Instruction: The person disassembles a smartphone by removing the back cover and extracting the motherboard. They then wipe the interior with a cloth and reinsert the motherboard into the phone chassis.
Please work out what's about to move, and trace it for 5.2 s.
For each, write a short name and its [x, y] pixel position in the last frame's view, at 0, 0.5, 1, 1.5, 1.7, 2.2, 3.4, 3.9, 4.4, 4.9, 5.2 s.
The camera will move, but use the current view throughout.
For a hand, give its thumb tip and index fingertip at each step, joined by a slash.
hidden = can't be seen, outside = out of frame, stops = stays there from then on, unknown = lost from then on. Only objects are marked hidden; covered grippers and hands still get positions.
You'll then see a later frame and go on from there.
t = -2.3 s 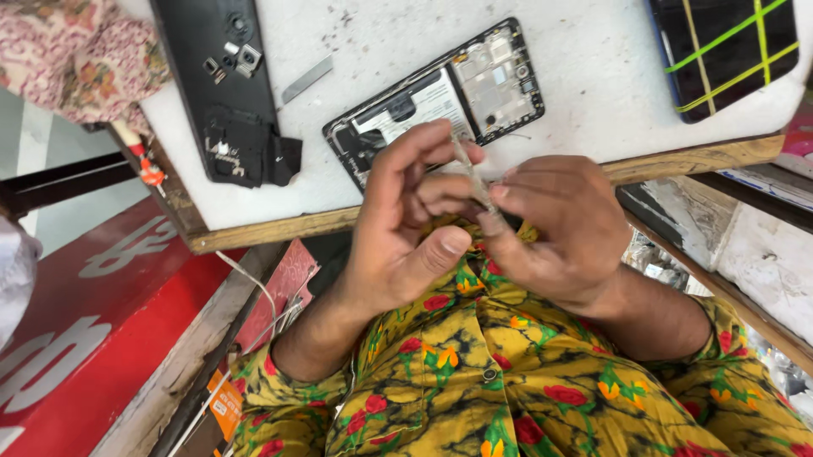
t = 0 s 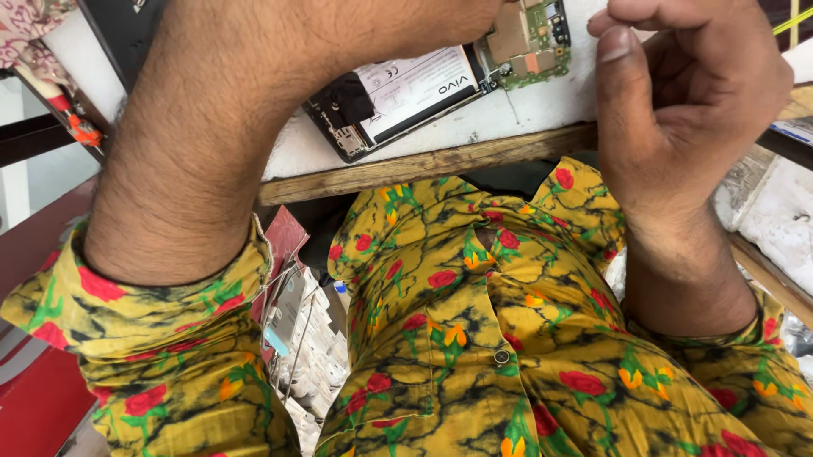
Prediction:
open smartphone chassis with battery: [432, 79] [432, 79] [432, 79] [464, 41] [571, 9] [521, 89] [504, 114] [497, 118] [497, 112] [503, 104] [507, 97]
green phone motherboard: hidden hidden [518, 28] outside outside [531, 7] [517, 47] [511, 45] [504, 35] [510, 18] [516, 28]
right hand: [635, 45]/[634, 22] [623, 43]/[611, 29] [609, 26]/[610, 23] [711, 24]/outside outside outside [593, 46]/outside [586, 60]/outside [665, 5]/outside [567, 40]/outside [560, 35]/outside

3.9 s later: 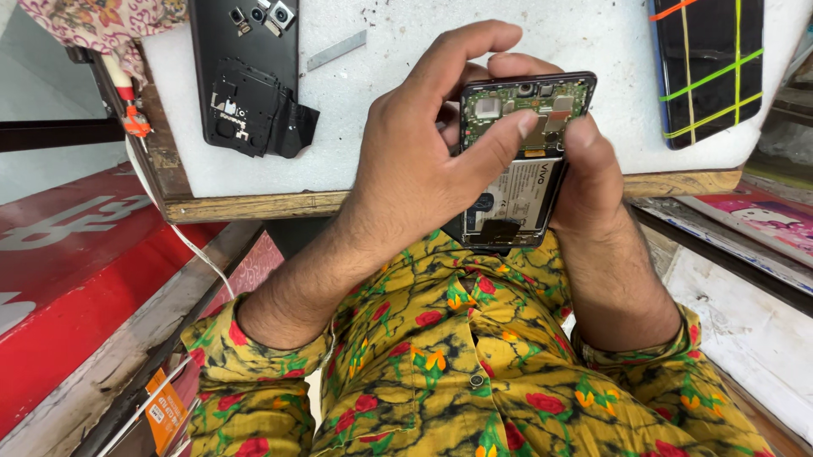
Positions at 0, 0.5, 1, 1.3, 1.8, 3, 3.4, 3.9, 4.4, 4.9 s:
open smartphone chassis with battery: [518, 163] [516, 160] [520, 154] [523, 150] [523, 148] [526, 143] [524, 138] [535, 124] [503, 107] [487, 97]
green phone motherboard: [527, 114] [520, 107] [526, 97] [531, 104] [533, 101] [538, 96] [537, 87] [566, 75] [571, 92] [564, 82]
left hand: [517, 128]/[501, 46] [537, 112]/[518, 38] [546, 100]/[526, 7] [510, 148]/[491, 34] [507, 137]/[496, 47] [539, 129]/[515, 42] [537, 128]/[500, 61] [496, 163]/[464, 58] [483, 92]/[508, 55] [503, 177]/[526, 146]
right hand: [583, 131]/[503, 75] [632, 105]/[505, 71] [565, 117]/[510, 60] [564, 113]/[514, 44] [565, 114]/[520, 50] [627, 91]/[529, 49] [625, 89]/[531, 45] [649, 85]/[569, 23] [612, 131]/[618, 98] [559, 145]/[563, 127]

